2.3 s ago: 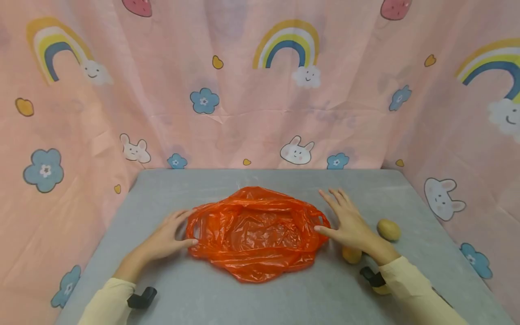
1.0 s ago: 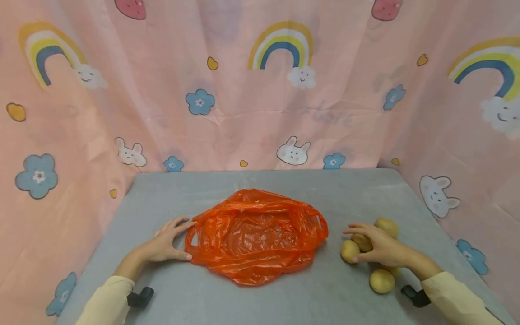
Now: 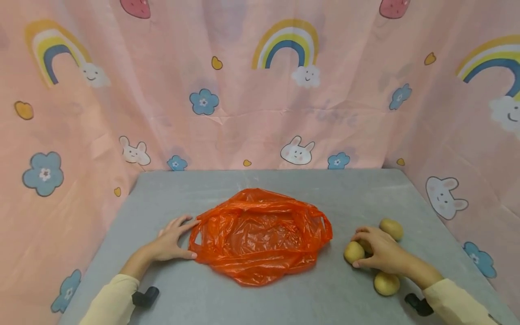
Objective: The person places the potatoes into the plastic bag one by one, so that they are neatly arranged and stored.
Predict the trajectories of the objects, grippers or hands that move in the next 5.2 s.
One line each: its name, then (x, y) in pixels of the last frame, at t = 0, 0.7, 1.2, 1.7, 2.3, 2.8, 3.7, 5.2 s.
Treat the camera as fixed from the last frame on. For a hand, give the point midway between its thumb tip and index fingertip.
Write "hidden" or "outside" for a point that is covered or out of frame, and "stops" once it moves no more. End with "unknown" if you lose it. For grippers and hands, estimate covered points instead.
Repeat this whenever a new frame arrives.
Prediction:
small round yellow potato: (354, 253) (354, 245) (345, 226) (326, 209) (301, 201) (279, 202) (251, 208) (216, 229)
right hand: (356, 253) (355, 243) (347, 225) (329, 208) (304, 200) (282, 202) (255, 210) (222, 229)

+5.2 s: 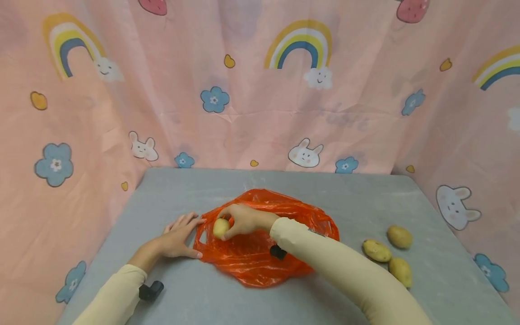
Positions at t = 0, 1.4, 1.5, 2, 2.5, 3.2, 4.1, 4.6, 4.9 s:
small round yellow potato: (221, 228) (222, 237) stops
right hand: (227, 228) (226, 238) (226, 238) (229, 234) (245, 218) (300, 207) (365, 206) (394, 218) (404, 231)

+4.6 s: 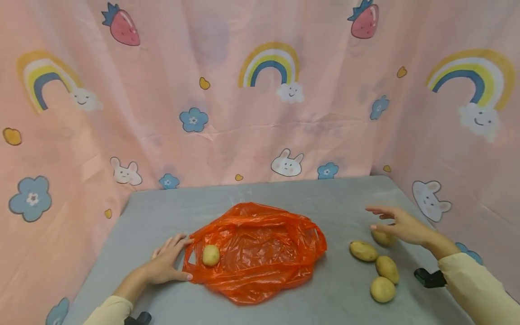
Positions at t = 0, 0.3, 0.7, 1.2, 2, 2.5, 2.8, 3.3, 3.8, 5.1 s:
round brownish potato: (383, 236) (383, 236) (384, 234) (382, 232) (362, 216) (347, 218) (333, 220) (304, 228) (280, 237) (234, 247)
right hand: (373, 216) (384, 227) (387, 230) (382, 231) (365, 215) (349, 216) (336, 219) (307, 227) (284, 238) (238, 247)

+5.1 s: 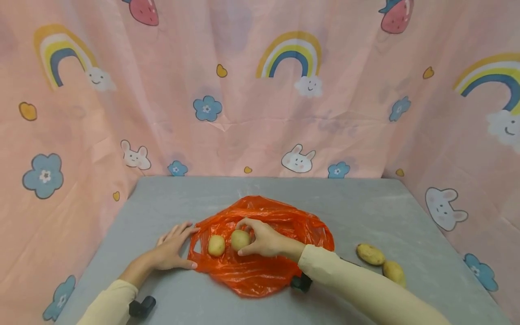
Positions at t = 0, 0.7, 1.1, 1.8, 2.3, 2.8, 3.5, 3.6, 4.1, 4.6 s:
right hand: (244, 240) (240, 243) (239, 243) (239, 245) (239, 237) (255, 227) (283, 216) (287, 216) (306, 219) (324, 220)

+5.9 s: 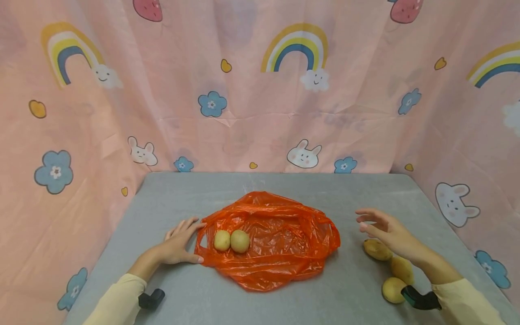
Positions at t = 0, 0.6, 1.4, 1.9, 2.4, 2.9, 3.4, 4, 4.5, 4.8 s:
oblong yellow potato: (377, 249) (377, 249) (377, 249) (377, 250) (377, 250) (377, 249) (374, 246) (364, 237) (348, 231) (336, 228)
right hand: (363, 217) (375, 226) (376, 242) (376, 247) (378, 249) (376, 248) (374, 245) (364, 233) (347, 228) (337, 224)

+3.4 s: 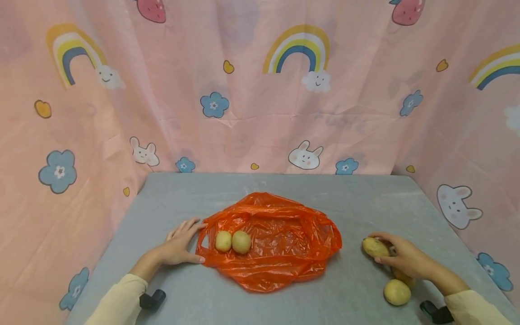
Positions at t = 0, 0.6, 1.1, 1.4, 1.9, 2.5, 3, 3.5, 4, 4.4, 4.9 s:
oblong yellow potato: (375, 247) (366, 238) (349, 233) (338, 229) (321, 230) (306, 229) (290, 233) (276, 231) (271, 235) stops
right hand: (375, 246) (365, 235) (349, 229) (338, 225) (320, 226) (306, 225) (291, 229) (278, 227) (273, 231) stops

